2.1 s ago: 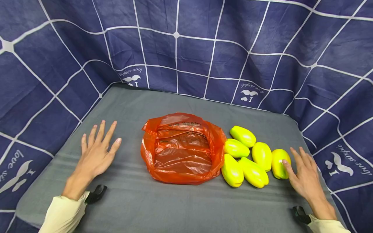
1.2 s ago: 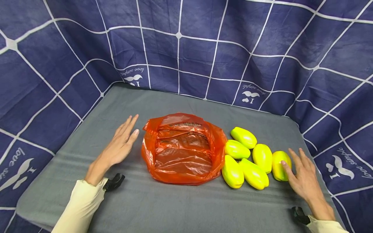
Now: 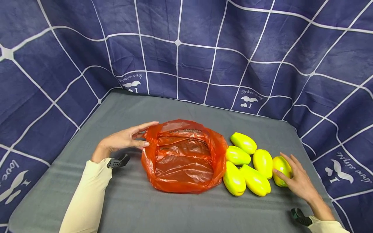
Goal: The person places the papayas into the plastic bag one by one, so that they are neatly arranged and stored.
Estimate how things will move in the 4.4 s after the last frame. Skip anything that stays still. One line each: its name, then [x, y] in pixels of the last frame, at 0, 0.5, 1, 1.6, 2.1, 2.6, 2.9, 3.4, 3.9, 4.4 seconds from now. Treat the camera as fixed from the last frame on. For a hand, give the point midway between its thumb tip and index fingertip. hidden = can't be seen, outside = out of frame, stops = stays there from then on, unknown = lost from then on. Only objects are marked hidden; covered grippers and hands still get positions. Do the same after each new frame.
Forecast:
yellow-green papaya: [282, 171] [281, 171] [281, 171] [284, 160] [272, 150] [259, 143] [245, 139] [217, 140] [200, 143] [187, 151]
right hand: [278, 163] [278, 165] [277, 167] [283, 156] [271, 147] [257, 141] [244, 137] [212, 140] [195, 142] [181, 150]

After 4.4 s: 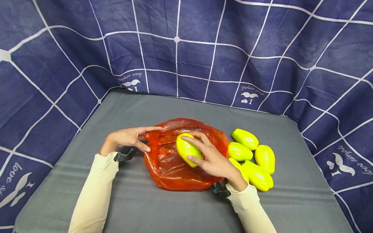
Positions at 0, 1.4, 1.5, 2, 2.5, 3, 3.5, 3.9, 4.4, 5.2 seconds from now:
yellow-green papaya: [189, 150] [171, 164] [171, 165] [170, 167] stops
right hand: [182, 149] [165, 165] [165, 166] [163, 168] [163, 169] [162, 166] [185, 156] [226, 149] [255, 154] [264, 162]

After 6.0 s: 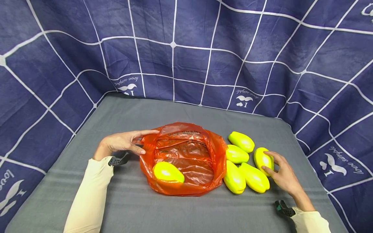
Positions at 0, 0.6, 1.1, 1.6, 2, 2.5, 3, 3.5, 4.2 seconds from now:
yellow-green papaya: [264, 161] [266, 160] [263, 153] [253, 147] [244, 145] [223, 145] [203, 156] [200, 163] [197, 171]
right hand: [264, 162] [267, 160] [264, 154] [253, 149] [244, 148] [223, 150] [201, 162] [197, 169] [193, 175]

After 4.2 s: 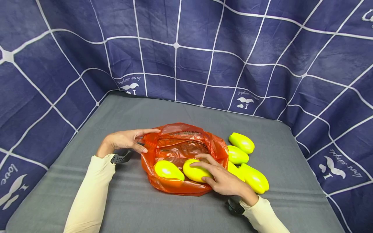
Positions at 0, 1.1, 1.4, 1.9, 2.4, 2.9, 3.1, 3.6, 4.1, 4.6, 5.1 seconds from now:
right hand: [194, 174] [216, 163] [232, 160] [251, 164] [254, 171] [254, 174] [253, 175] stops

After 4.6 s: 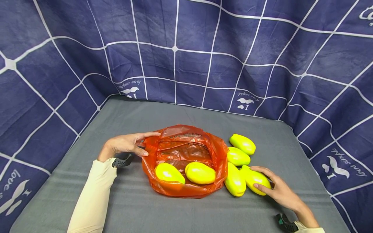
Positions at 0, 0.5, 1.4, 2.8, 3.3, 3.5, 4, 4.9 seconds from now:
yellow-green papaya: [256, 180] [257, 180] [260, 171] [248, 155] [237, 150] [232, 149] [219, 147] [203, 153]
right hand: [252, 179] [254, 178] [258, 170] [247, 154] [235, 150] [230, 149] [216, 149] [199, 154]

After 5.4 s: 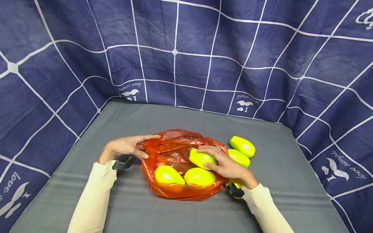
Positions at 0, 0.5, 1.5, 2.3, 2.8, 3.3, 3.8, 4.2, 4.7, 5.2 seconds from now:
right hand: [198, 160] [199, 163] [206, 159] [243, 145] [244, 143] [241, 145] [240, 146] [241, 146] [240, 146] [243, 144]

